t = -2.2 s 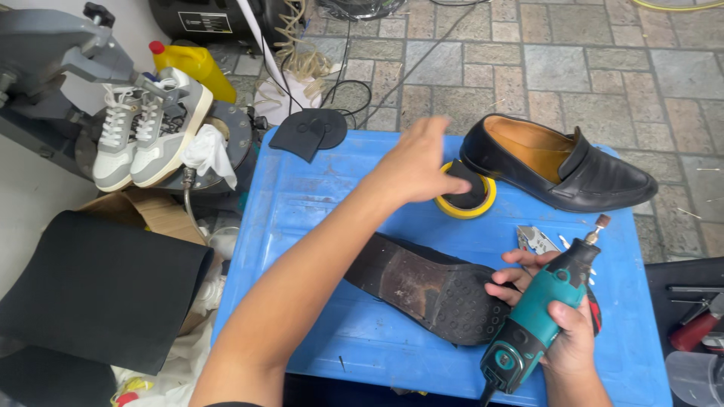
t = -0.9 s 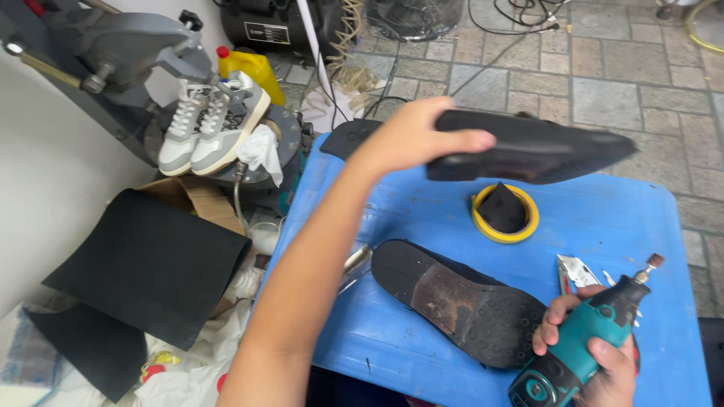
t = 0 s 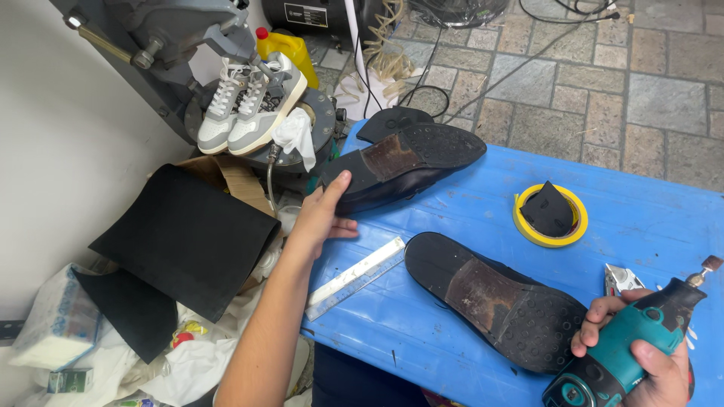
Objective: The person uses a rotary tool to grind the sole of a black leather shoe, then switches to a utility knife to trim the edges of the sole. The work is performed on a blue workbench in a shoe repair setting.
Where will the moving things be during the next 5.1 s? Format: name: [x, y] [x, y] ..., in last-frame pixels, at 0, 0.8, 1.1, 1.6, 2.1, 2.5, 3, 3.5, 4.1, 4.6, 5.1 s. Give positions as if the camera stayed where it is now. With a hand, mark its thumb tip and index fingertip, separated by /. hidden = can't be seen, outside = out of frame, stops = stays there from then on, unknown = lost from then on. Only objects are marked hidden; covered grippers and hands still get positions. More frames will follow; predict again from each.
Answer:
teal rotary tool: [633, 339] [636, 343] [636, 339] [638, 341] [589, 325] [588, 328] [602, 324] [617, 323] [605, 325] [580, 331] [590, 351]
black leather loafer: [402, 165] [407, 163] [394, 183] [427, 159] stops
black leather loafer: [493, 301] [493, 301] [493, 301] [496, 300] [472, 251] [468, 243] [465, 236] [465, 236] [465, 236] [464, 239] [458, 250]
left hand: [342, 175]/[349, 192] [372, 177]/[365, 163] [362, 188]/[355, 179] [424, 301]/[454, 232] [404, 248]/[423, 175] [428, 235]/[410, 155] [581, 391]/[556, 339] [559, 386]/[563, 334] [530, 348]/[524, 313] [431, 179]/[421, 171] [432, 216]/[421, 183]
right hand: [641, 341]/[625, 303] [647, 344]/[630, 306] [649, 340]/[630, 304] [661, 343]/[636, 302] [595, 313]/[574, 270] [601, 310]/[575, 270] [623, 305]/[600, 272] [649, 307]/[621, 273] [625, 311]/[609, 272] [579, 318]/[569, 271] [561, 357]/[558, 303]

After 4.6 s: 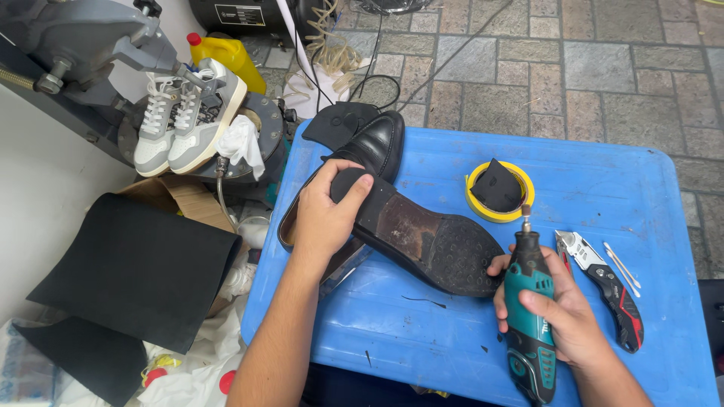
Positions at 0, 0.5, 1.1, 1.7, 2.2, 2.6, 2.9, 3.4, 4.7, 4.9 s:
teal rotary tool: [529, 308] [540, 324] [521, 306] [513, 302] [508, 312] [508, 304] [506, 306] [503, 315] [505, 307] [496, 317]
black leather loafer: [415, 232] [408, 245] [402, 250] stops
left hand: [369, 178]/[360, 171] [372, 216]/[357, 185] [368, 235]/[358, 201] [366, 234]/[357, 201] [367, 233]/[360, 200] [367, 232]/[360, 199] [367, 232]/[361, 199] [364, 224]/[361, 196] stops
right hand: [525, 295]/[515, 249] [516, 335]/[509, 282] [493, 331]/[489, 267] [484, 326]/[489, 270] [484, 338]/[483, 275] [476, 327]/[477, 261] [478, 332]/[473, 264] [485, 341]/[475, 274] [480, 336]/[474, 271] [478, 342]/[469, 277]

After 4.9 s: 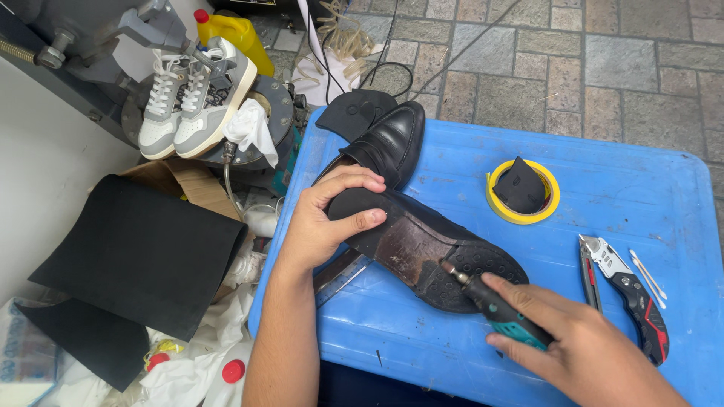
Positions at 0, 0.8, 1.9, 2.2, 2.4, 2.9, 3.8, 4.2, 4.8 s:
teal rotary tool: [516, 321] [516, 322] [523, 311] [525, 310] [509, 322] [514, 319] [507, 327] [507, 327] [519, 315]

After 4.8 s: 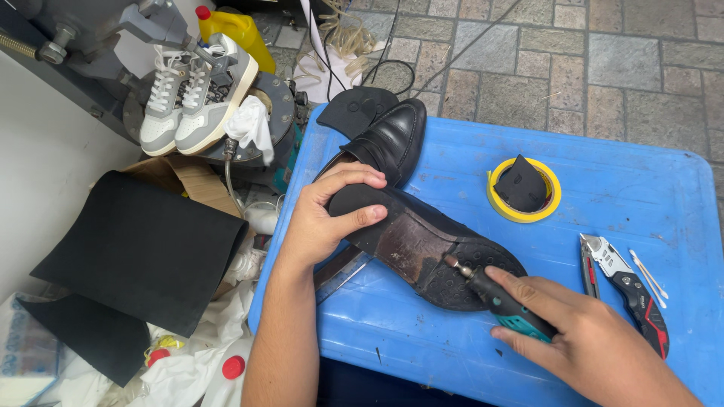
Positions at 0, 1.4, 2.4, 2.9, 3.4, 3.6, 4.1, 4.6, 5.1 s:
teal rotary tool: [519, 314] [507, 329] [515, 321] [511, 322] [504, 334] [503, 332] [510, 323] [501, 334] [498, 335]
right hand: [498, 342]/[489, 273] [489, 353]/[479, 284] [495, 347]/[488, 278] [486, 351]/[480, 279] [487, 355]/[478, 286] [483, 354]/[476, 285] [487, 350]/[482, 282] [483, 356]/[476, 288] [481, 358]/[474, 288]

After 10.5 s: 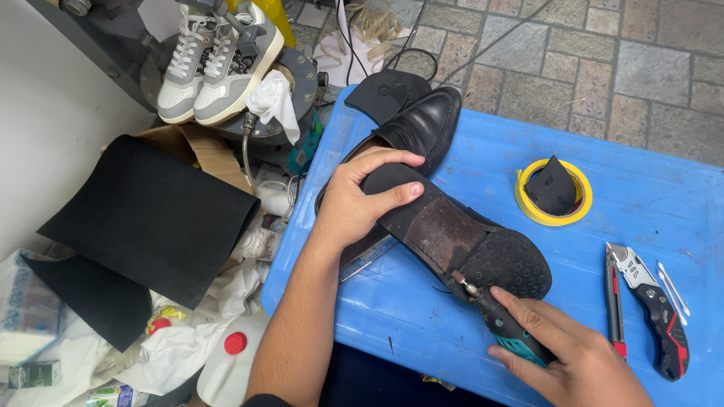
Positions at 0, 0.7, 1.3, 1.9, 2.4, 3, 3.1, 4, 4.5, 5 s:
teal rotary tool: [515, 337] [521, 334] [513, 340] [505, 344] [508, 342] [503, 346] [501, 348] [525, 335] [513, 341] [518, 331]
right hand: [495, 360]/[495, 292] [499, 356]/[504, 290] [491, 362]/[494, 296] [486, 366]/[485, 301] [490, 364]/[491, 299] [485, 368]/[483, 306] [485, 369]/[483, 306] [504, 357]/[507, 289] [496, 362]/[495, 293] [500, 354]/[499, 286]

